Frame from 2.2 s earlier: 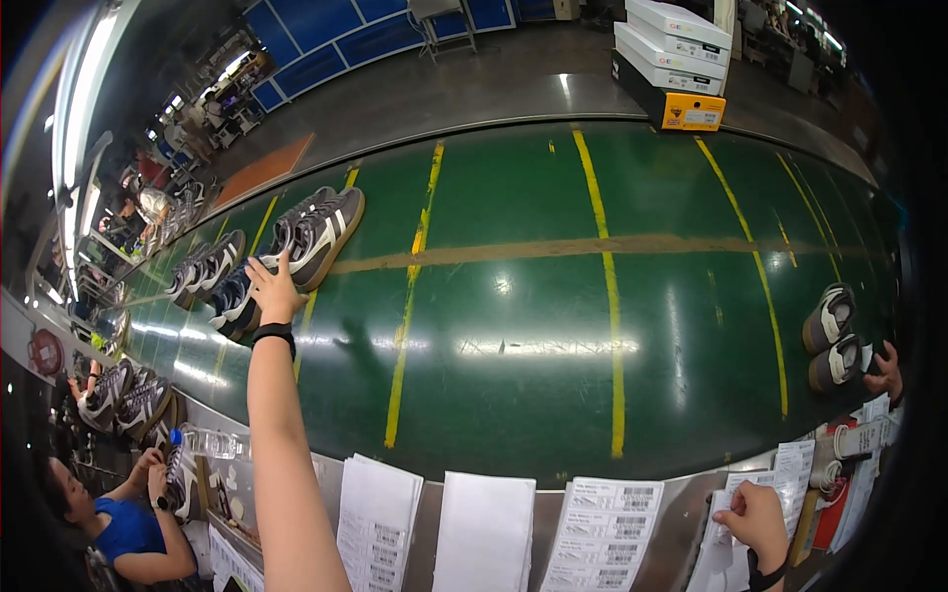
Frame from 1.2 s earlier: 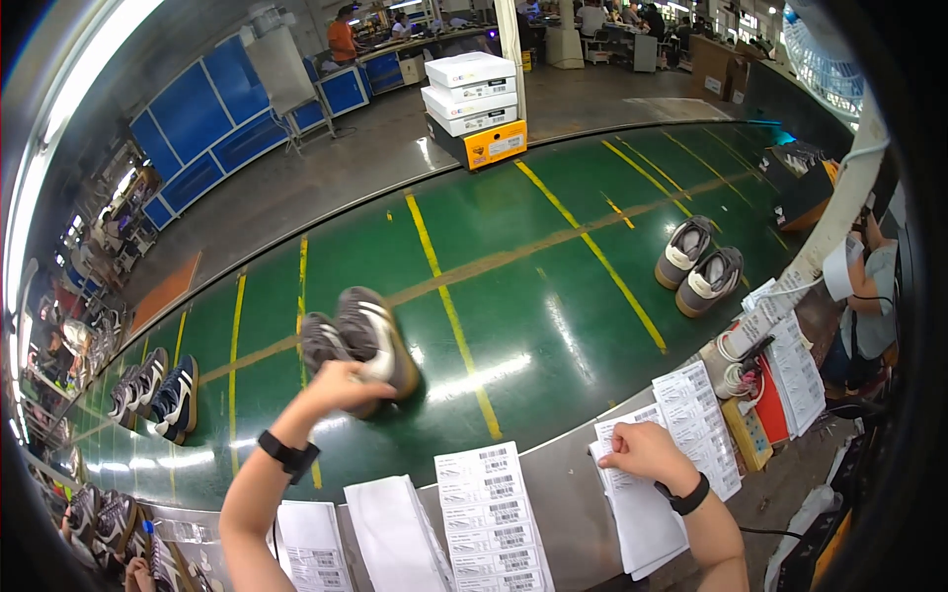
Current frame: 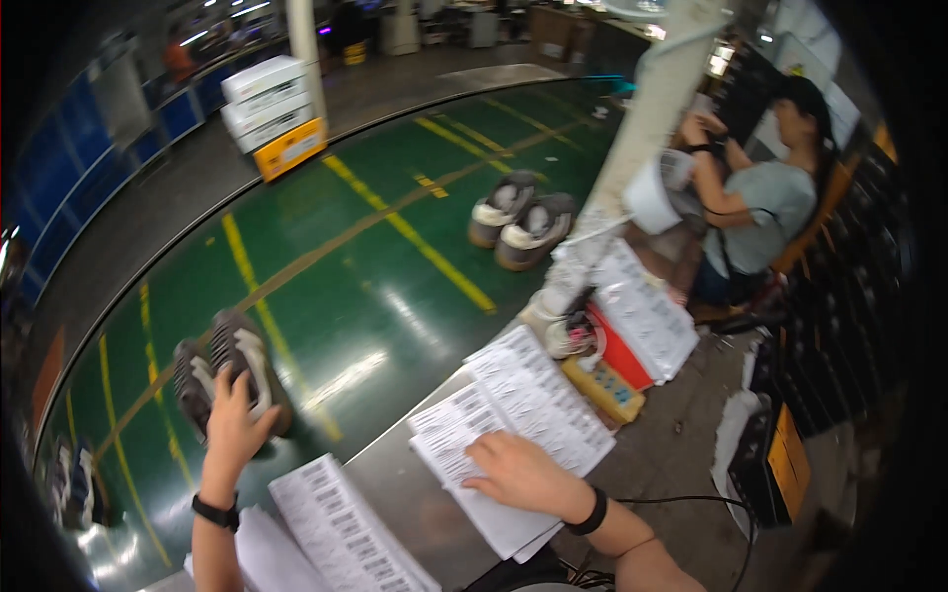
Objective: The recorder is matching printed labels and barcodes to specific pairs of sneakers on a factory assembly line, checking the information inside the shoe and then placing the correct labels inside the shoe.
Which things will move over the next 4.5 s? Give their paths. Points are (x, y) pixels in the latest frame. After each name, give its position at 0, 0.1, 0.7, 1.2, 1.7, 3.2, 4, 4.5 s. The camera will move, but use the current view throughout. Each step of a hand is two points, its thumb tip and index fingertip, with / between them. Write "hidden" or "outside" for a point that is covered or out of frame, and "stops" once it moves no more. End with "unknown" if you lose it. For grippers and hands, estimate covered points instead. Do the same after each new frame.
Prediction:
grey sneaker with white stripes: (249, 367) (246, 368) (238, 365) (187, 359) (260, 352) (292, 344) (277, 352) (287, 344)
grey sneaker with white stripes: (197, 385) (196, 384) (195, 374) (204, 371) (213, 367) (234, 354) stops
left hand: (270, 413)/(245, 378) (267, 415)/(244, 391) (246, 422)/(228, 411) (219, 419)/(193, 381) (271, 420)/(245, 402) (309, 419)/(287, 396) (277, 432)/(259, 406) (295, 412)/(277, 376)
right hand: (467, 484)/(476, 460) (481, 487)/(490, 462) (664, 367)/(683, 340) (568, 466)/(566, 455) (529, 506)/(537, 500) (391, 493)/(392, 477) (358, 503)/(354, 497) (402, 554)/(397, 543)

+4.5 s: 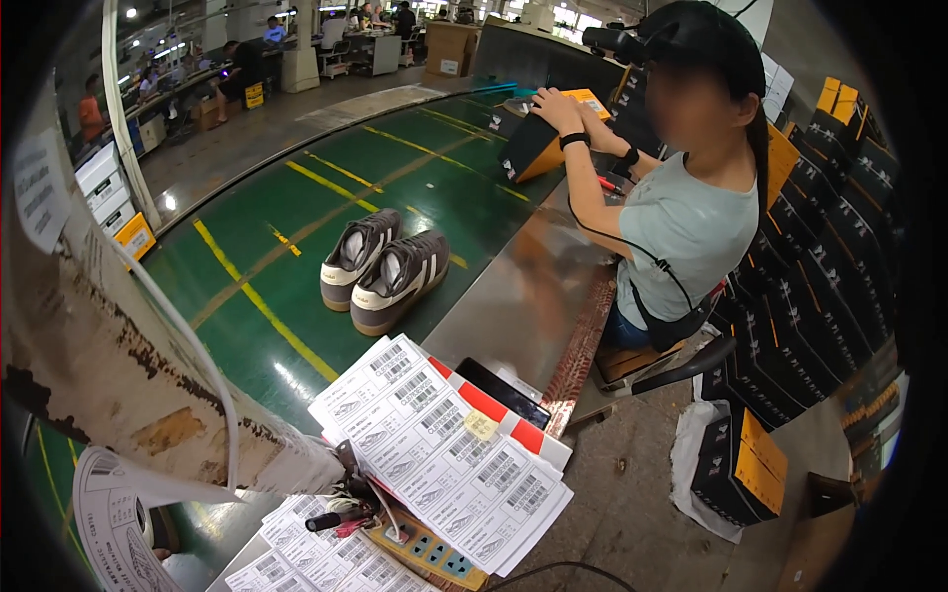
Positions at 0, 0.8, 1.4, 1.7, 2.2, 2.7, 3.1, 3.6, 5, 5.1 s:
grey sneaker with white stripes: (146, 478) (153, 466) (168, 470) (179, 480) (186, 561) (233, 573) (201, 450) (211, 410) stops
grey sneaker with white stripes: (99, 501) (99, 501) (99, 501) (99, 501) (99, 501) (99, 501) (126, 469) (134, 510) (128, 565) (118, 562)
left hand: (166, 546)/(146, 511) (176, 540)/(152, 521) (195, 551)/(174, 527) (199, 561)/(176, 545) outside outside (157, 541)/(137, 519) (190, 574)/(172, 554) unknown

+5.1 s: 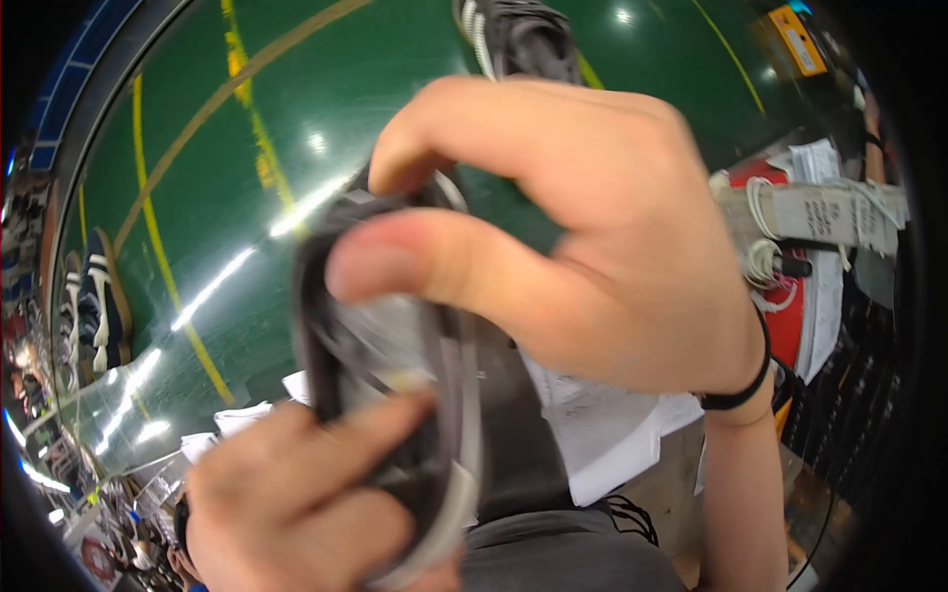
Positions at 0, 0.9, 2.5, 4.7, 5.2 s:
grey sneaker with white stripes: (391, 377) (501, 83) stops
navy sneaker with white stripes: (104, 302) (104, 302) (104, 302) hidden (285, 192)
navy sneaker with white stripes: (89, 314) (89, 314) hidden hidden (199, 244)
white barcode label: hidden (585, 363) (549, 44) (640, 53) (640, 53)
left hand: (430, 518)/(376, 486) (536, 412)/(570, 329) unknown
right hand: (391, 245)/(413, 177) (615, 349)/(625, 352) (538, 27)/(567, 20) (533, 401)/(550, 349) (538, 390)/(561, 341)

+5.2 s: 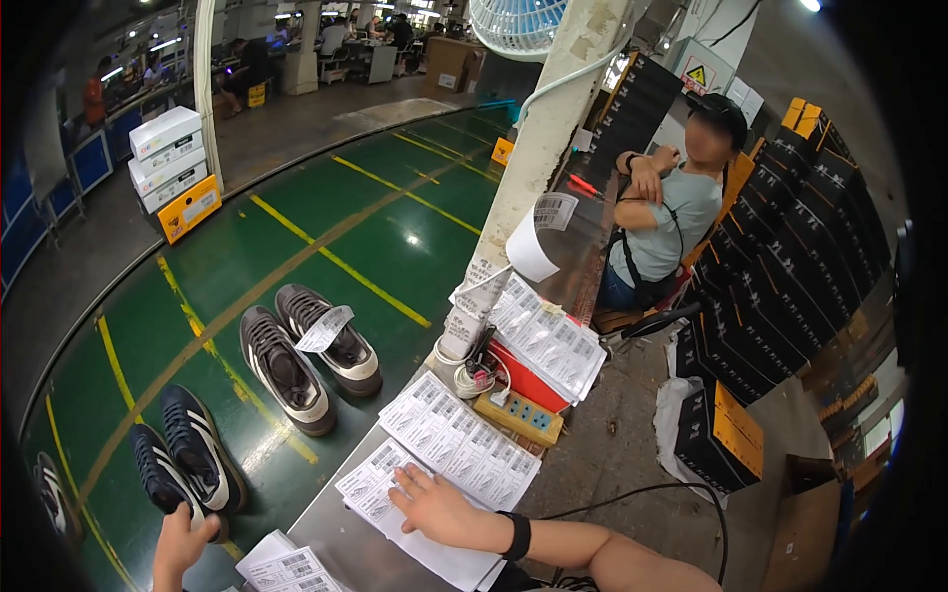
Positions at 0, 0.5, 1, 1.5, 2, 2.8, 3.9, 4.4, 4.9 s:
navy sneaker with white stripes: (203, 448) (207, 439) (224, 463) (300, 570) (242, 420) (269, 363) stops
navy sneaker with white stripes: (163, 474) (143, 466) (143, 466) (143, 466) (145, 468) (196, 539) (301, 369) stops
bunch of barcode label sheets: (551, 340) (551, 340) (551, 340) (551, 340) (551, 340) (551, 340) (553, 316) (554, 289) (558, 294)
left hand: (207, 519)/(189, 524) (232, 513)/(197, 474) (267, 526)/(242, 510) outside (184, 527)/(163, 510) outside/(218, 580) (541, 365)/(553, 335) (537, 300)/(533, 303) (538, 315)/(531, 319)
right hand: (405, 528)/(396, 491) (415, 521)/(406, 482) (260, 482)/(246, 455) (230, 509)/(232, 512) (187, 422)/(181, 411) (193, 490)/(195, 494) (570, 377)/(568, 362) (562, 371)/(571, 345) (566, 356)/(574, 351)

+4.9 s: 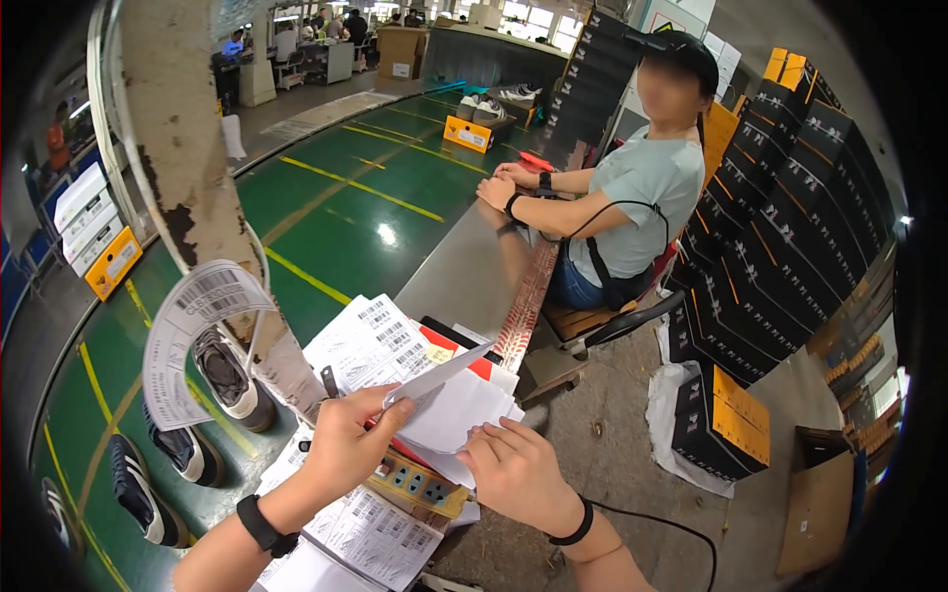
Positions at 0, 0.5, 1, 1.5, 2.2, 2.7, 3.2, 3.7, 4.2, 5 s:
bunch of barcode label sheets: (437, 374) (440, 372) (428, 382) (383, 342) (435, 367) (412, 368) (436, 396) (368, 365) (354, 371) (340, 362)
left hand: (405, 411)/(401, 411) (418, 402)/(421, 412) (404, 400)/(387, 410) (356, 391)/(366, 400) (408, 423)/(405, 402) (389, 420)/(380, 403) (402, 443)/(397, 420) (374, 412)/(365, 396) (355, 395)/(368, 400) (344, 395)/(356, 383)
right hand: (460, 458)/(475, 447) (492, 456)/(497, 452) (459, 486)/(488, 423) (475, 512)/(500, 452) (540, 466)/(565, 443) (473, 504)/(494, 436) (480, 486)/(478, 460) (493, 453)/(513, 422) (493, 508)/(510, 463) (448, 395)/(449, 405)

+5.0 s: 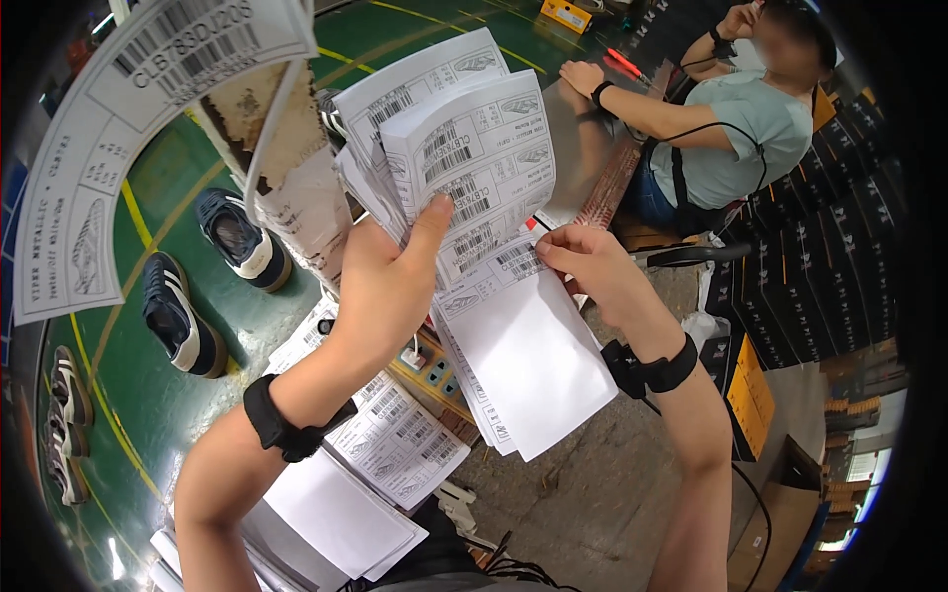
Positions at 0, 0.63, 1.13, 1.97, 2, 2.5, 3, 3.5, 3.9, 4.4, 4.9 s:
navy sneaker with white stripes: (243, 240) (243, 240) (243, 240) (243, 240) (243, 240) (243, 240) (243, 240) (276, 189) (250, 257) (210, 314) (210, 314)
navy sneaker with white stripes: (182, 315) (182, 315) (182, 315) (182, 315) (182, 315) (182, 315) (182, 315) (182, 315) (191, 271) (169, 358) (169, 358)
bunch of barcode label sheets: (456, 155) (470, 168) (506, 150) (533, 169) (534, 168) (515, 307) stops
white barcode label: (493, 277) (495, 278) (511, 262) (575, 308) (580, 312) hidden hidden hidden hidden (249, 536) (146, 269)
left hand: (448, 200)/(455, 199) (461, 214)/(462, 240) (481, 205)/(458, 222) (488, 201)/(474, 195) (489, 205)/(476, 198) (380, 436)/(382, 359) (315, 287)/(269, 219) (332, 237)/(306, 192) (254, 302)/(226, 286) (145, 377)/(134, 357) (143, 383)/(115, 354)
right hand: (540, 246)/(535, 259) (539, 250)/(536, 248) (517, 278)/(524, 266) (565, 284)/(575, 295) (567, 285)/(578, 297) (539, 580)/(573, 576) (338, 534)/(339, 535) (330, 536)/(333, 535) (325, 547)/(332, 545) (293, 519)/(275, 513) (193, 328)/(172, 275)

